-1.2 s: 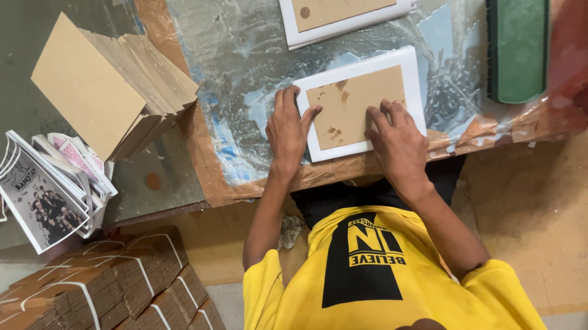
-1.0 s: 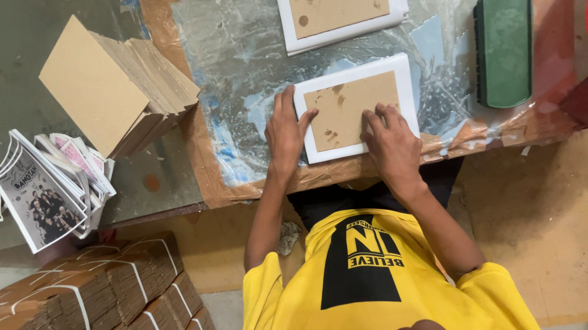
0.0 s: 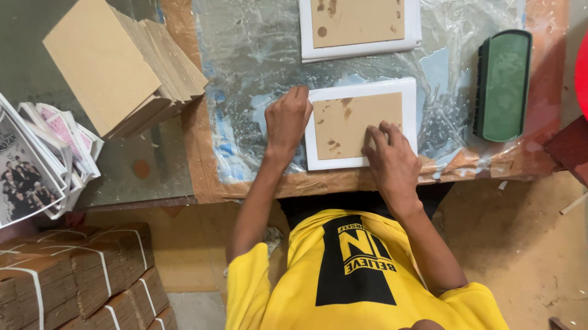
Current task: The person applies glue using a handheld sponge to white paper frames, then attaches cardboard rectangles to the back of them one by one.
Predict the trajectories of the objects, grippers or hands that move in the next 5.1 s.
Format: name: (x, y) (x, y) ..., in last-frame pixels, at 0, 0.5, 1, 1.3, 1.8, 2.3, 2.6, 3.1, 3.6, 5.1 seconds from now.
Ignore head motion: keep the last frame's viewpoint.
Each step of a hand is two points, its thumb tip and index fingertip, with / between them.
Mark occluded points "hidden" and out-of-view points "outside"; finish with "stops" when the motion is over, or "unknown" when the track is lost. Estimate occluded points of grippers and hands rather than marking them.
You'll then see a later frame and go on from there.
white paper frame with stained cardboard backing: (358, 125) (353, 124) (362, 94) (368, 58) (357, 6) (368, 8) stops
green handheld glue sponge: (503, 85) (503, 85) (503, 85) (503, 85) (503, 85) (503, 85) (532, 82) (498, 117) (351, 124) (505, 122)
left hand: (304, 97)/(302, 94) (308, 106)/(301, 92) (319, 111)/(302, 73) (328, 83)/(307, 26) (320, 24)/outside (322, 129)/(310, 71) (320, 142)/(318, 91) (315, 141)/(317, 94) (309, 138)/(308, 97) unknown
right hand: (366, 149)/(371, 127) (362, 146)/(370, 125) (398, 110)/(412, 84) (405, 75)/(419, 19) (389, 10)/outside (480, 104)/(522, 63) (496, 118)/(542, 90) (473, 132)/(505, 113) (338, 149)/(356, 113) (492, 132)/(516, 115)

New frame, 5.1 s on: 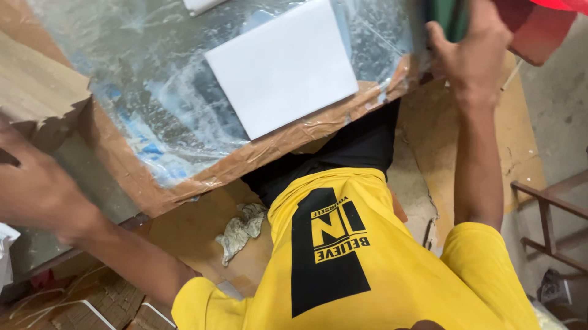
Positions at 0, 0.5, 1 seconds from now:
right hand: (437, 32)/(458, 0) (500, 93)/(529, 76) (547, 51)/(532, 45)

